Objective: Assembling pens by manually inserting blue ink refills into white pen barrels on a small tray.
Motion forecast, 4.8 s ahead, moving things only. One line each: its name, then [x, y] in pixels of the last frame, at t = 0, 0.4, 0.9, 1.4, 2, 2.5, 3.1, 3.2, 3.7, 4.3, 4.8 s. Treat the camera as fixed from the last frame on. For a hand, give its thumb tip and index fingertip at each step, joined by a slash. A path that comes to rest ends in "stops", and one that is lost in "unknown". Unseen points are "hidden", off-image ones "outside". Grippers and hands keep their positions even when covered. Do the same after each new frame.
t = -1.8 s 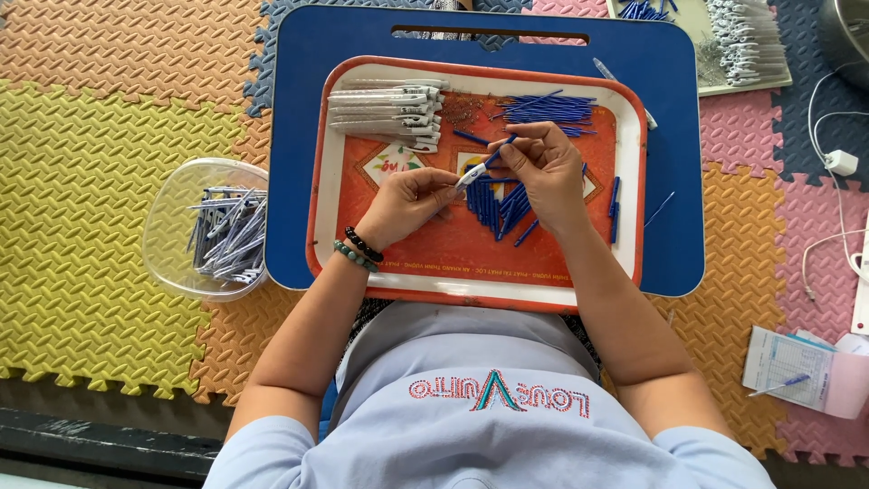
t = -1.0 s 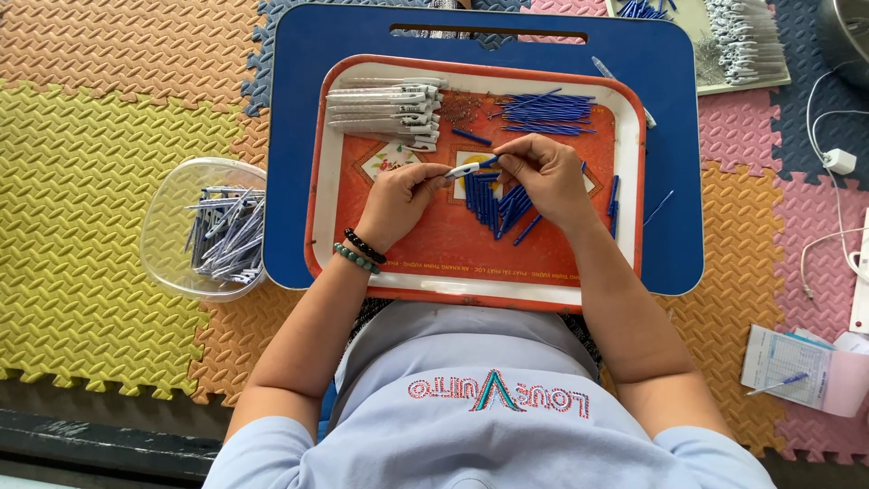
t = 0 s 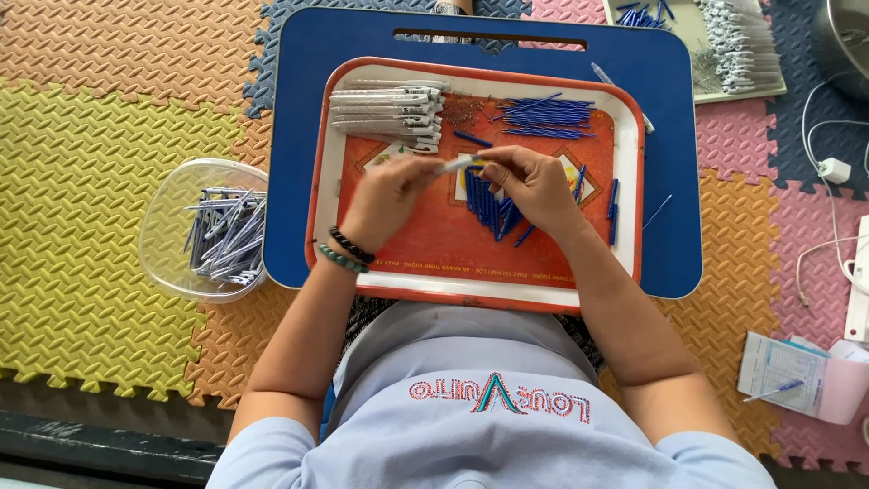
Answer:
white pen barrel: [445, 167] [216, 161] hidden hidden hidden hidden hidden hidden hidden hidden hidden
white pen barrel: hidden hidden hidden [401, 132] [468, 163] [467, 167] [459, 158] [461, 158] [458, 154] [461, 169] [455, 154]
thin blue ink refill: hidden hidden hidden hidden hidden hidden [535, 130] [537, 133] [524, 134] [520, 148] hidden
left hand: [431, 177]/[441, 166] [212, 171]/[212, 160] [322, 135]/[321, 118] [391, 136]/[389, 123] [458, 174]/[463, 162] [456, 178]/[461, 166] [450, 173]/[458, 159] [448, 172]/[455, 159] [445, 170]/[451, 158] [450, 178]/[455, 166] [444, 169]/[452, 156]
right hand: [486, 165]/[479, 155] [375, 193]/[375, 189] [359, 192]/[363, 195] [511, 161]/[510, 156] [520, 143]/[520, 140] [508, 149]/[509, 150] [562, 130]/[561, 122] [556, 136]/[557, 130] [540, 134]/[537, 138] [527, 138]/[527, 140] [511, 157]/[510, 151]

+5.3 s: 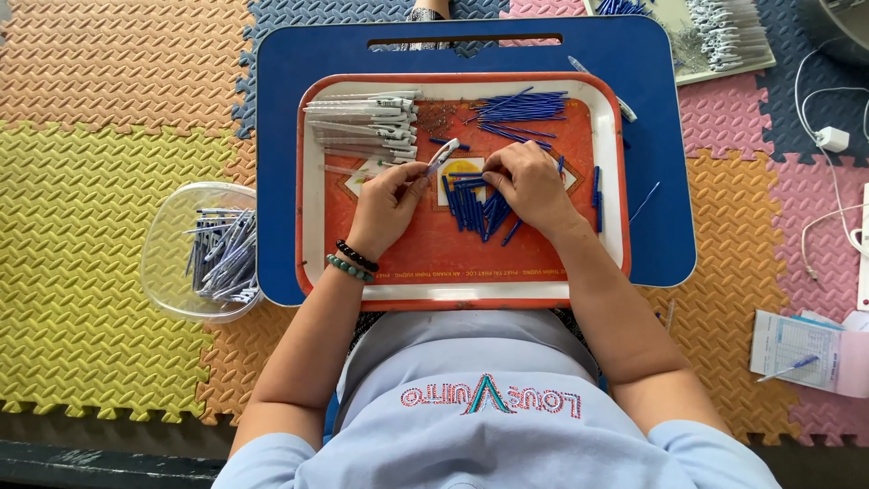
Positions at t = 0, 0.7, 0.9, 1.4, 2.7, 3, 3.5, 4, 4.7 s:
white pen barrel: [434, 163] [432, 165] [433, 166] [434, 169] [445, 180] [444, 181] [368, 140] hidden hidden
white pen barrel: [357, 174] [357, 174] [357, 174] [357, 174] [357, 174] [357, 174] [357, 174] [357, 174] [346, 136]
short blue pen tube: [467, 175] [478, 149] [480, 150] [481, 153] [476, 171] hidden hidden hidden hidden
left hand: [425, 178]/[428, 167] [422, 179]/[427, 168] [420, 181]/[426, 168] [420, 182]/[425, 169] [429, 189]/[434, 179] [429, 189]/[435, 179] [355, 155]/[361, 147] [230, 184]/[221, 167] [353, 140]/[357, 130]
right hand: [484, 173]/[487, 170] [496, 152]/[498, 150] [499, 149]/[500, 148] [496, 151]/[497, 146] [477, 170]/[478, 174] [475, 171]/[478, 171] [488, 150]/[488, 143] [446, 141]/[449, 139] [454, 145]/[457, 138]

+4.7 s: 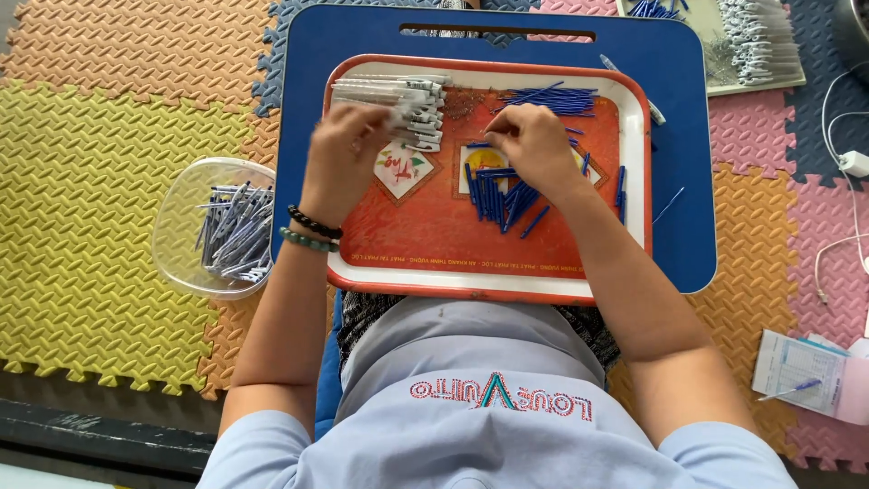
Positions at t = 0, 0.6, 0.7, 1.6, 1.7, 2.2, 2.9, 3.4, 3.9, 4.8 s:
white pen barrel: [387, 121] [467, 165] [467, 165] [464, 162] [462, 159] [462, 157] [467, 169] [460, 154] [458, 156] [461, 164]
short blue pen tube: [481, 145] hidden hidden [494, 157] [494, 157] [494, 157] [494, 157] [487, 158] [507, 137] [505, 152]
thin blue ink refill: hidden hidden hidden hidden [534, 131] [528, 134] [517, 145] hidden hidden hidden
left hand: [385, 126]/[391, 115] [459, 172]/[467, 155] [459, 173]/[466, 155] [454, 170]/[462, 152] [451, 167]/[457, 149] [453, 167]/[457, 149] [457, 175]/[465, 160] [454, 167]/[458, 145] [452, 165]/[453, 149] [450, 172]/[457, 162]
right hand: [483, 139]/[487, 132] [510, 140]/[511, 135] [505, 144]/[507, 138] [534, 132]/[529, 126] [555, 132]/[556, 121] [539, 132]/[537, 134] [527, 135]/[526, 136] [500, 158]/[506, 151] [520, 143]/[521, 142] [516, 147]/[517, 142]

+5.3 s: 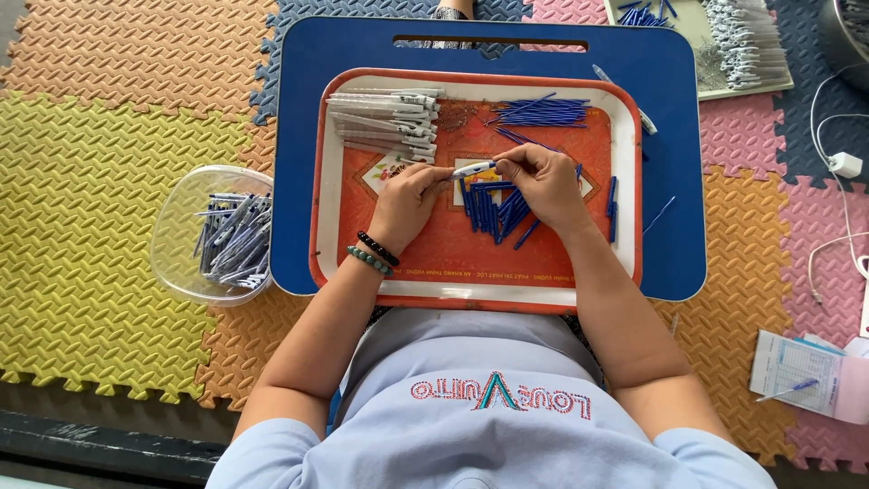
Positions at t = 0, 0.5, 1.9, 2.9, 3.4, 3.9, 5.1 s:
white pen barrel: [458, 173] [458, 176] [217, 182] hidden hidden hidden hidden
white pen barrel: hidden hidden hidden [451, 154] [455, 168] [457, 176] [449, 157]
left hand: [447, 182]/[453, 172] [447, 184]/[453, 177] [219, 188]/[206, 176] [451, 166]/[454, 145] [453, 178]/[457, 157] [454, 182]/[460, 164] [447, 170]/[448, 153]
right hand: [496, 163]/[495, 162] [492, 168]/[493, 166] [482, 156]/[488, 154] [511, 137]/[504, 129] [498, 149]/[495, 144] [486, 160]/[484, 157] [528, 136]/[527, 139]

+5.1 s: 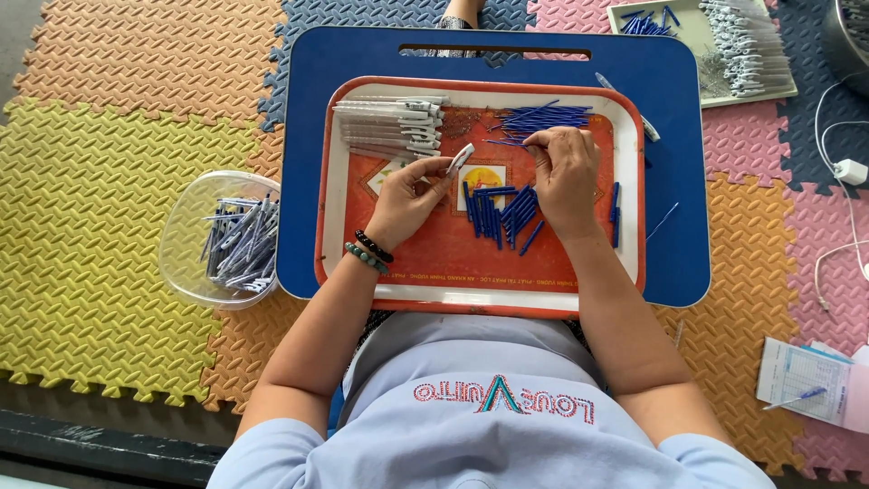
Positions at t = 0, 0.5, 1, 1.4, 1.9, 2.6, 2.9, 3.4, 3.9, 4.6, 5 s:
white pen barrel: [452, 164] [455, 180] [450, 162] [435, 157] [456, 175] [457, 178] stops
short blue pen tube: [494, 189] [494, 189] [494, 189] [493, 176] [498, 163] [499, 164] [499, 166] [503, 164] [502, 166] [495, 174] hidden
left hand: [450, 177]/[452, 160] [447, 188]/[455, 169] [447, 175]/[448, 157] [435, 164]/[434, 148] [451, 182]/[455, 166] [449, 185]/[455, 175] [449, 184]/[455, 175] [449, 183]/[456, 173] [449, 183]/[456, 175] [454, 189]/[458, 180] [455, 189]/[460, 182]
right hand: [530, 144]/[530, 146] [524, 146]/[526, 147] [499, 172]/[504, 163] [498, 175]/[504, 170] [515, 157]/[513, 160] [511, 158]/[514, 153] [512, 160]/[513, 156] [516, 157]/[514, 154] [515, 155]/[514, 159] [494, 170]/[493, 173] [492, 171]/[492, 170]

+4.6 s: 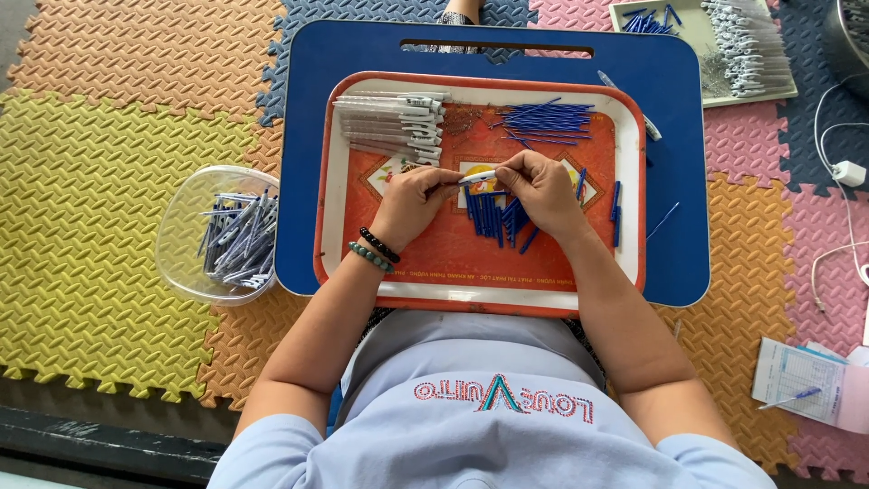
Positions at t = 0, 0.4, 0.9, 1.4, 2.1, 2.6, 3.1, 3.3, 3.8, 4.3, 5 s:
white pen barrel: [464, 179] [464, 179] [462, 176] [271, 151] [224, 186] [184, 193] [159, 177] [152, 178] hidden hidden hidden
white pen barrel: hidden hidden hidden hidden hidden hidden hidden hidden [388, 130] [447, 137] [487, 182]
left hand: [456, 186]/[460, 178] [457, 186]/[461, 179] [453, 183]/[458, 172] [274, 170]/[270, 146] [224, 182]/[164, 142] [193, 197]/[148, 157] [158, 177]/[161, 165] [153, 181]/[153, 169] [367, 132]/[380, 123] [438, 156]/[449, 129] [477, 200]/[486, 173]
right hand: [496, 167]/[495, 171] [494, 169]/[494, 167] [495, 164]/[490, 158] [468, 133]/[463, 126] [475, 154]/[475, 145] [500, 152]/[503, 146] [503, 168]/[501, 164] [503, 169]/[502, 166] [520, 147]/[517, 143] [521, 145]/[524, 139] [511, 153]/[517, 148]

